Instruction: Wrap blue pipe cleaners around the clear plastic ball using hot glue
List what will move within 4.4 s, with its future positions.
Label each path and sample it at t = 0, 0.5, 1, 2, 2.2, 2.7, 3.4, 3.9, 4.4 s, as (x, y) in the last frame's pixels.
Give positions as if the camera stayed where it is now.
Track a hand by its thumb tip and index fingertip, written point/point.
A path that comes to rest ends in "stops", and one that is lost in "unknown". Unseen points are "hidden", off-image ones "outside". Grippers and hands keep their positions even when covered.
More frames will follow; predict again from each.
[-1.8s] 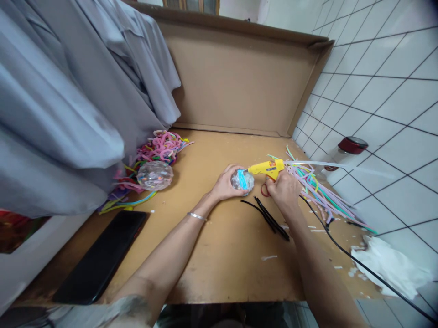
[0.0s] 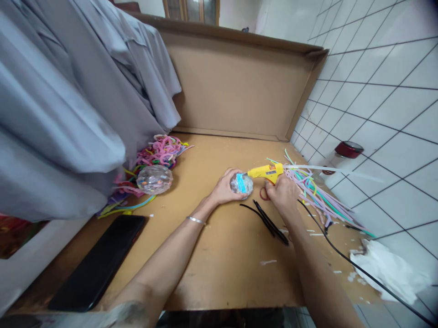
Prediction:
yellow hot glue gun: (268, 171) (275, 170) (270, 181) (268, 186) stops
right hand: (270, 182)/(276, 180) (272, 180)/(280, 179) (267, 187)/(276, 189) (281, 189)/(277, 190) (279, 193)/(274, 189) (271, 193)/(266, 194) (267, 210)/(264, 211) (359, 256)/(344, 246) (321, 275)/(318, 282)

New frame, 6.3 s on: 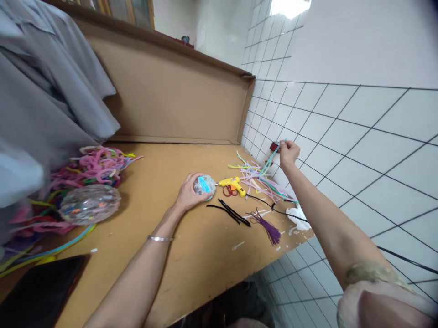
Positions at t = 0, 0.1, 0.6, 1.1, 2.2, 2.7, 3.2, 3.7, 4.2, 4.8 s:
long blue pipe cleaner: (270, 160) (272, 157) (243, 163) (245, 173) (241, 228) (241, 227) (244, 223) (242, 229) (241, 227) (229, 230)
right hand: (281, 142)/(277, 144) (288, 136)/(285, 135) (269, 124)/(266, 120) (221, 167)/(218, 168) (212, 185)/(208, 185) (211, 186)/(206, 185) (211, 185)/(205, 185) (210, 187)/(205, 187) (209, 186)/(205, 186) (210, 187)/(209, 183)

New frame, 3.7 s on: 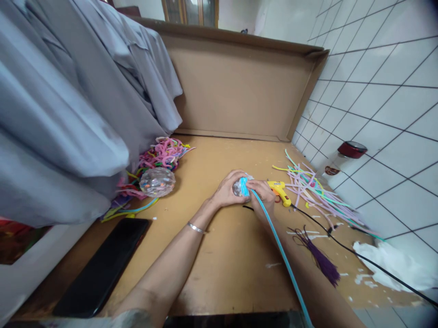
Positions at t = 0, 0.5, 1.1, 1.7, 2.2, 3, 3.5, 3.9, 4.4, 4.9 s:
long blue pipe cleaner: (282, 250) (281, 247) (266, 246) (283, 250) (280, 250) (284, 250) (263, 251) (268, 249) (266, 246) (263, 251)

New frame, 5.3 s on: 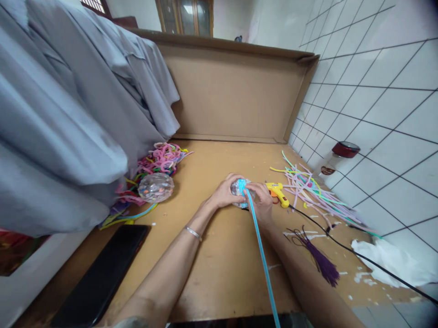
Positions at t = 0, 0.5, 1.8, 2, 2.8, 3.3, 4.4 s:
long blue pipe cleaner: (262, 252) (264, 254) (252, 249) (260, 253) (257, 250) stops
left hand: (245, 200)/(245, 180) (248, 208)/(245, 180) (247, 208)/(247, 181) (248, 209)/(248, 181) (249, 209)/(249, 181) (249, 209)/(250, 179) (247, 206)/(248, 180)
right hand: (246, 190)/(244, 189) (245, 191)/(243, 189) (255, 187)/(247, 182) stops

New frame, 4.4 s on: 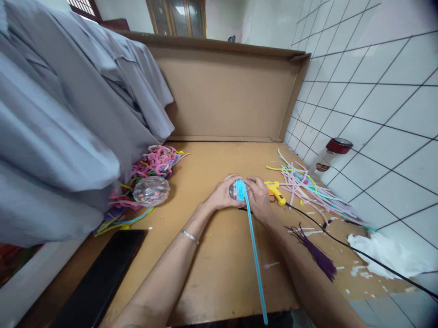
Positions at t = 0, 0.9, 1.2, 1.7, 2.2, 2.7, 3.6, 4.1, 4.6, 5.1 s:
right hand: (249, 188)/(240, 182) (252, 187)/(242, 183) (251, 186)/(243, 181) (249, 185)/(250, 191) (256, 182)/(252, 186) (272, 179)/(270, 179) (249, 185)/(241, 181) stops

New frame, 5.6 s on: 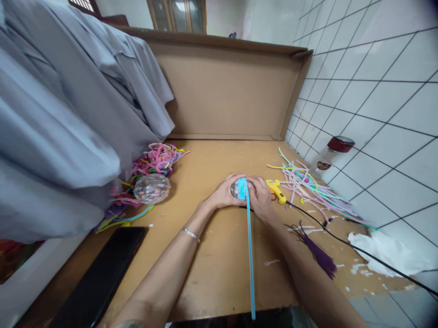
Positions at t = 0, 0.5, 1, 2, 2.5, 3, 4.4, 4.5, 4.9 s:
yellow hot glue gun: (274, 185) (274, 185) (269, 184) (273, 177) (270, 176) (267, 176) (275, 187) stops
long blue pipe cleaner: (250, 248) (247, 248) (239, 243) (238, 242) (235, 243) (237, 246) (246, 247) (257, 250) (307, 151)
right hand: (250, 184)/(244, 181) (270, 177)/(265, 173) (265, 188)/(280, 187) (269, 182)/(272, 191) unknown

